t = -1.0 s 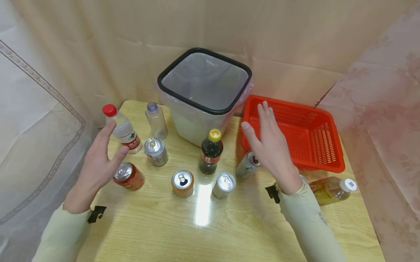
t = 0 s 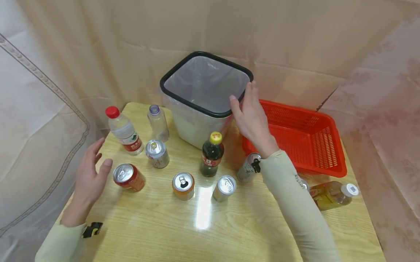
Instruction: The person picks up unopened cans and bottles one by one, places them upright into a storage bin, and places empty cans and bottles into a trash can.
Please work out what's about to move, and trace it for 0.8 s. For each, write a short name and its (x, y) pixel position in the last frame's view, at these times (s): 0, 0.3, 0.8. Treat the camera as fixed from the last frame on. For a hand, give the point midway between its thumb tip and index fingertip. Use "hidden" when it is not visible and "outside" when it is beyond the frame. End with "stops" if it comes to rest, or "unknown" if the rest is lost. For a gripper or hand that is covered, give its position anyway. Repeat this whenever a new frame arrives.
left hand: (108, 146) (112, 140) (151, 115)

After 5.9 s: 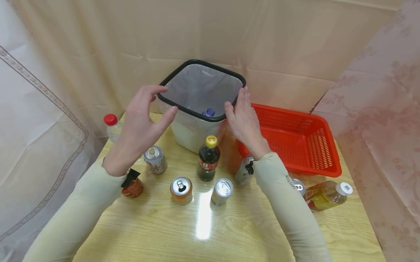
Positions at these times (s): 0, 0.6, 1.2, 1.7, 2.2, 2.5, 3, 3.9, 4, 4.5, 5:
orange soda can: (182, 191) (182, 191) (182, 191) (182, 191) (183, 189) (183, 188) (181, 184) (174, 156) (173, 153) (176, 138) (180, 121)
left hand: (172, 98) (177, 145) (185, 173) (188, 182) (193, 188) (191, 189) (189, 183) (180, 153) (180, 150) (182, 133) (182, 114)

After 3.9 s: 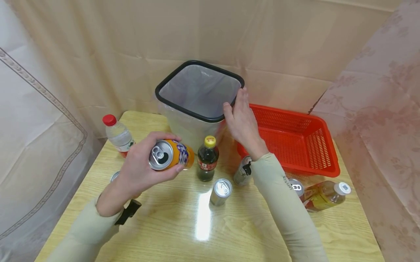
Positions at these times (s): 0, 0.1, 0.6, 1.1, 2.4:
orange soda can: (172, 155) (171, 152) (174, 137) (178, 120) (193, 91)
left hand: (179, 153) (179, 150) (180, 133) (181, 114) (199, 86)

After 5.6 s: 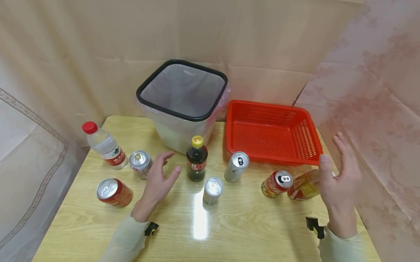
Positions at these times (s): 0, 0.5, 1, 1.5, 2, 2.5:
amber tea bottle with white cap: (308, 185) (308, 185) (310, 185) (310, 184) (340, 164) (323, 120)
right hand: (329, 144) (342, 158) (321, 171) (313, 175) (346, 154) (328, 106)

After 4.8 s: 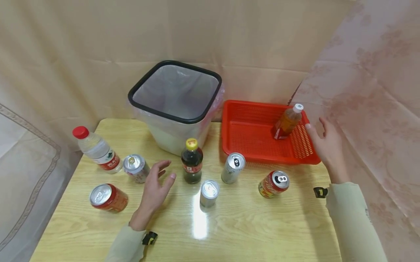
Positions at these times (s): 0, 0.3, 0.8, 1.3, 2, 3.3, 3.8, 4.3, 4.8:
tall silver can: (233, 168) (233, 168) (233, 168) (233, 168) (232, 168) (266, 162) (293, 154) (303, 136) (293, 138)
right hand: (316, 120) (311, 130) (274, 143) (239, 153) (230, 159) (268, 153) (297, 143) (308, 125) (296, 125)

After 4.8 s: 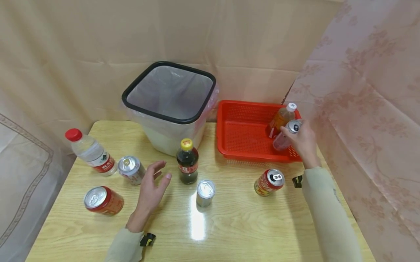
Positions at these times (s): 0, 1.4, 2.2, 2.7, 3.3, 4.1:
dark cola bottle with yellow cap: (187, 162) (188, 162) (188, 161) (188, 161) (190, 157) (238, 130)
red plastic basket: (263, 132) (263, 132) (260, 131) (254, 132) stops
left hand: (167, 168) (186, 158) (194, 154) (193, 153) (200, 152) (249, 126)
right hand: (290, 124) (306, 139) (295, 142) (292, 141) stops

